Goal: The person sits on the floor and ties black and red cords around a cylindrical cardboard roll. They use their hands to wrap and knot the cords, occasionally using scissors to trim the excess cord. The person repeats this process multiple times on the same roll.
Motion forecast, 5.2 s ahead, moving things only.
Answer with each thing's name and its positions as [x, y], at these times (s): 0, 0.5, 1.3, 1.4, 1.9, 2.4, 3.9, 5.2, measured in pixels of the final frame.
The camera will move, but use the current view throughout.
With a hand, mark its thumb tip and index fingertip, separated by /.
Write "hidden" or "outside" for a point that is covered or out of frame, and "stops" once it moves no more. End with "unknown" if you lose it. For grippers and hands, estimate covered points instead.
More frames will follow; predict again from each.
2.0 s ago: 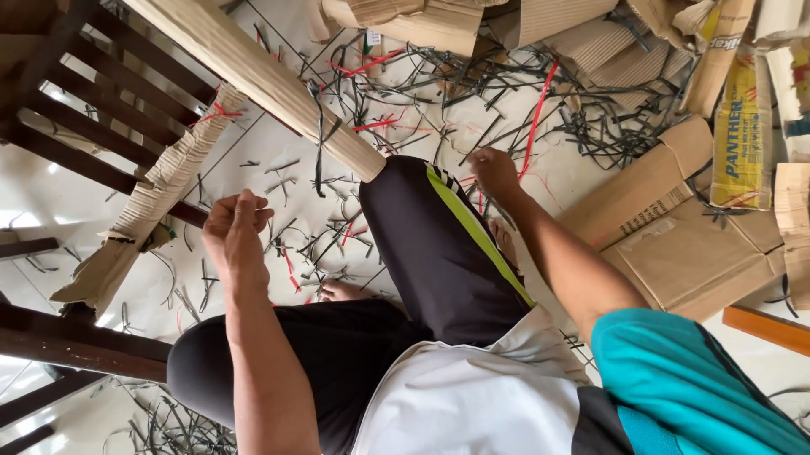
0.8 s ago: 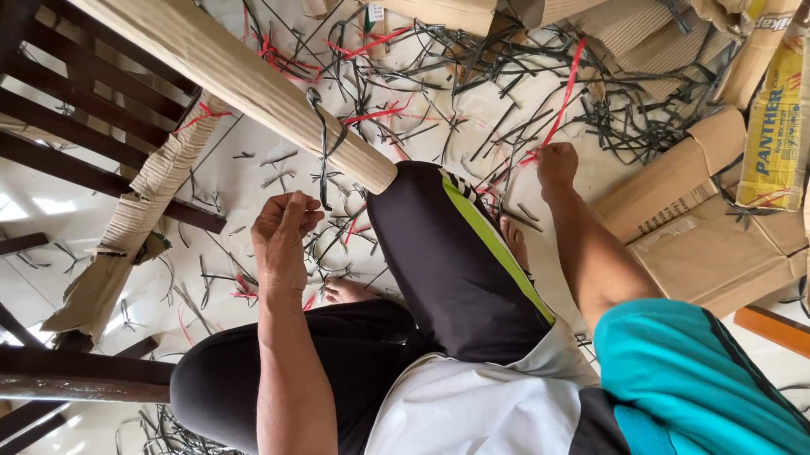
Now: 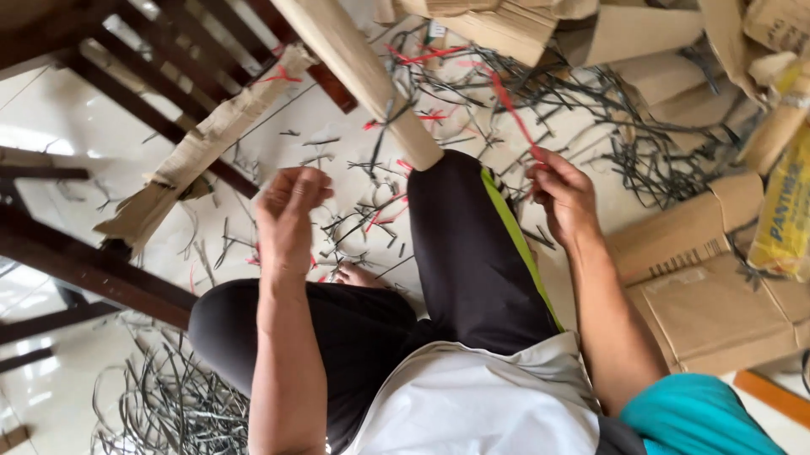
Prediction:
red plastic cord: [509, 104] [354, 150] [409, 184] [464, 119] hidden hidden [462, 116] [462, 116]
left hand: [313, 165]/[320, 173] [371, 196]/[391, 203] [166, 243]/[199, 226] [86, 296]/[119, 272] [102, 286]/[84, 292] [98, 279]/[79, 282] [82, 270]/[105, 274] [77, 269]/[121, 289]
right hand: [536, 174]/[535, 151] [420, 244]/[423, 254] [490, 211]/[489, 222] [537, 186]/[532, 198] [491, 154]/[483, 138] [384, 157]/[403, 133] [424, 134]/[409, 141] [400, 104]/[388, 90]

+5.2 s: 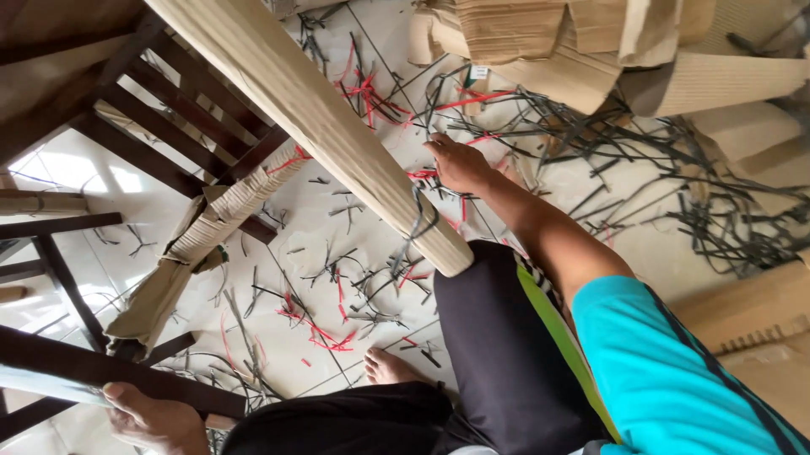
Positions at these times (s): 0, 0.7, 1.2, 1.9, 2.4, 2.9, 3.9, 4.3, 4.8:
black plastic cord: hidden hidden hidden hidden hidden [586, 217] [339, 358] [490, 212] [463, 304]
left hand: [106, 390]/[151, 396] [106, 386]/[149, 396] [104, 398]/[126, 368] [567, 364]/[561, 322] [536, 317]/[531, 283] [531, 357]/[530, 336] [118, 417]/[146, 415] [150, 400]/[160, 367] outside/[470, 384]
right hand: [439, 162]/[426, 146] [461, 143]/[455, 134] [630, 211]/[626, 202] [500, 190]/[509, 208] [476, 145]/[471, 129] [594, 247]/[603, 231] [578, 269]/[567, 272] [605, 256]/[587, 271] [473, 330]/[454, 335]

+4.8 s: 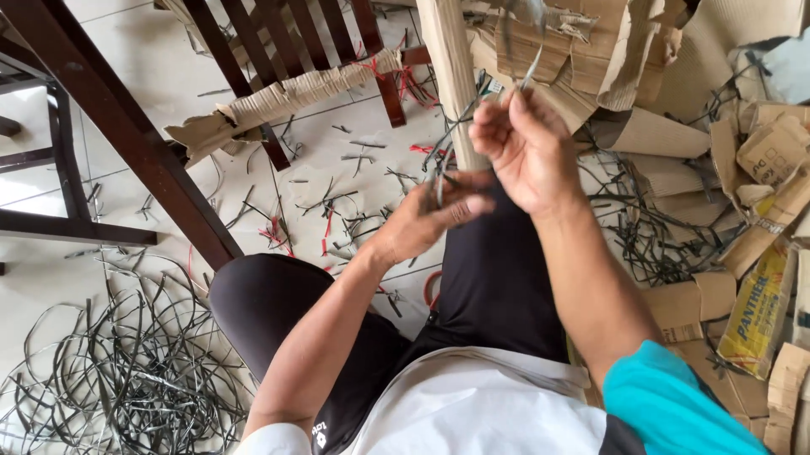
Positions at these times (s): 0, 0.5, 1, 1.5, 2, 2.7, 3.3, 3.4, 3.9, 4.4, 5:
black plastic cord: [521, 70] [491, 109] [491, 149] [500, 86] [456, 91] [438, 81] [449, 22] [451, 20] [487, 42] [460, 30] [465, 55]
left hand: [485, 206]/[489, 178] [352, 133]/[365, 155] [308, 135]/[308, 132] [497, 108]/[500, 110] [445, 103]/[455, 129] [415, 26]/[452, 21] outside outside [397, 57]/[406, 55] [406, 18]/[417, 22] [398, 56]/[402, 65]
right hand: [519, 98]/[504, 104] [673, 39]/[663, 41] [733, 54]/[717, 56] [478, 143]/[477, 176] [444, 208]/[456, 215] [494, 102]/[501, 31] [507, 19]/[494, 39] [507, 13]/[495, 32] [517, 41]/[506, 42] [466, 30]/[459, 33] [472, 48]/[465, 48]

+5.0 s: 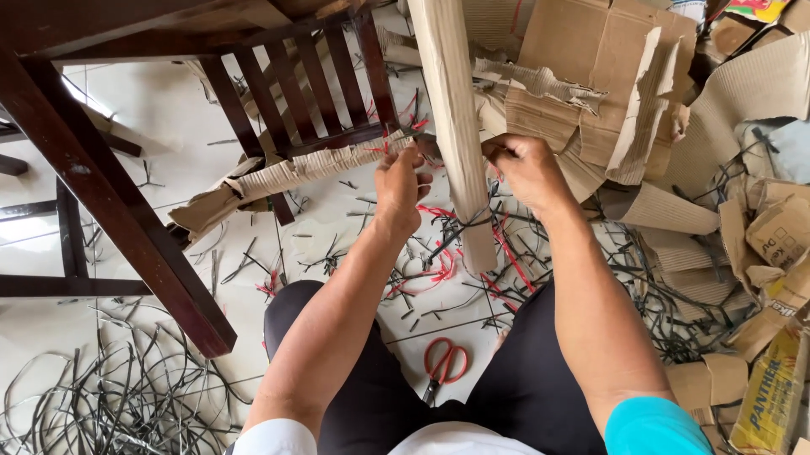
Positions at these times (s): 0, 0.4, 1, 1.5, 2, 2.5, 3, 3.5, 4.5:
black plastic cord: [478, 154] [506, 172] [502, 240] [494, 244] [478, 283] [470, 292] [485, 273] [472, 266] [481, 276]
left hand: [411, 147]/[414, 152] [445, 190]/[453, 197] [455, 266]/[439, 234] [450, 263]/[453, 269] [467, 270]/[471, 281] [474, 265]/[477, 274] [475, 265]/[480, 275] [473, 267]/[477, 275] [478, 272]/[477, 278]
right hand: [487, 152]/[479, 152] [545, 179]/[540, 182] [521, 242]/[512, 243] [523, 238]/[516, 246] [490, 282]/[487, 300] [460, 327]/[478, 336] [501, 270]/[499, 270] [479, 275]/[480, 271] [493, 282]/[491, 277]

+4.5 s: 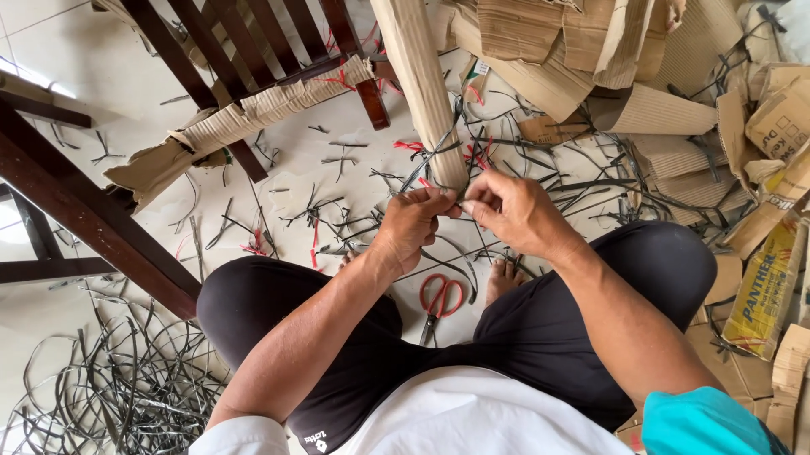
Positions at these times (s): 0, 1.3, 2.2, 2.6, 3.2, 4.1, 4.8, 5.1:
black plastic cord: [457, 200] [450, 185] [455, 183] [436, 199] [446, 189] [454, 186] stops
left hand: [454, 195]/[454, 203] [451, 192]/[433, 171] [433, 201]/[438, 198] [435, 196]/[439, 197] [437, 190]/[439, 192] [455, 191]/[440, 198] [445, 187]/[431, 197] [448, 188]/[441, 196]
right hand: [470, 204]/[467, 198] [461, 193]/[455, 181] [483, 171]/[481, 180] [444, 197]/[444, 208] [464, 167]/[462, 183] [443, 215]/[449, 224] [440, 308]/[440, 310] [436, 293]/[434, 291]

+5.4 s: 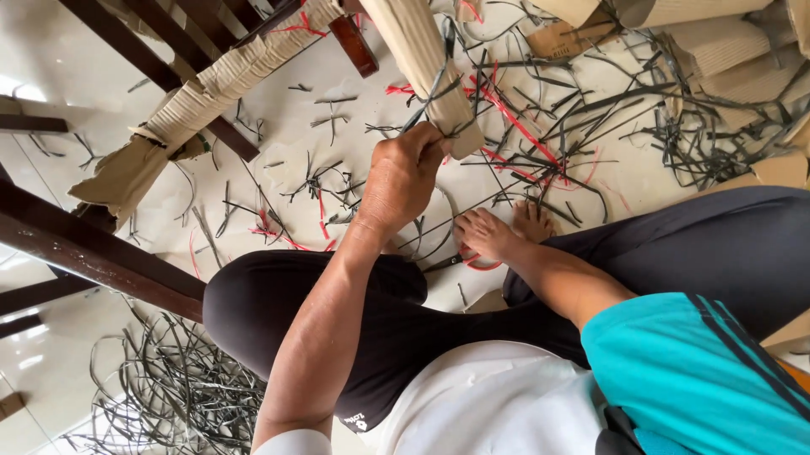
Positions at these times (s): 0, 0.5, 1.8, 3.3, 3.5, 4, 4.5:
red-handled scissors: [464, 257] [476, 241] [536, 163] [598, 147] [565, 187] [525, 239] [509, 220]
left hand: [446, 143]/[440, 153] [441, 148]/[440, 155] [439, 147]/[436, 153] [439, 150]/[437, 157] [438, 150]/[439, 157] [430, 160]/[438, 163] [430, 158]/[435, 162]
right hand: [464, 237]/[465, 233] [485, 231]/[480, 225] [569, 169]/[525, 166] [642, 161]/[627, 178] [630, 164]/[594, 200] [529, 261]/[499, 218] [494, 233]/[486, 200]

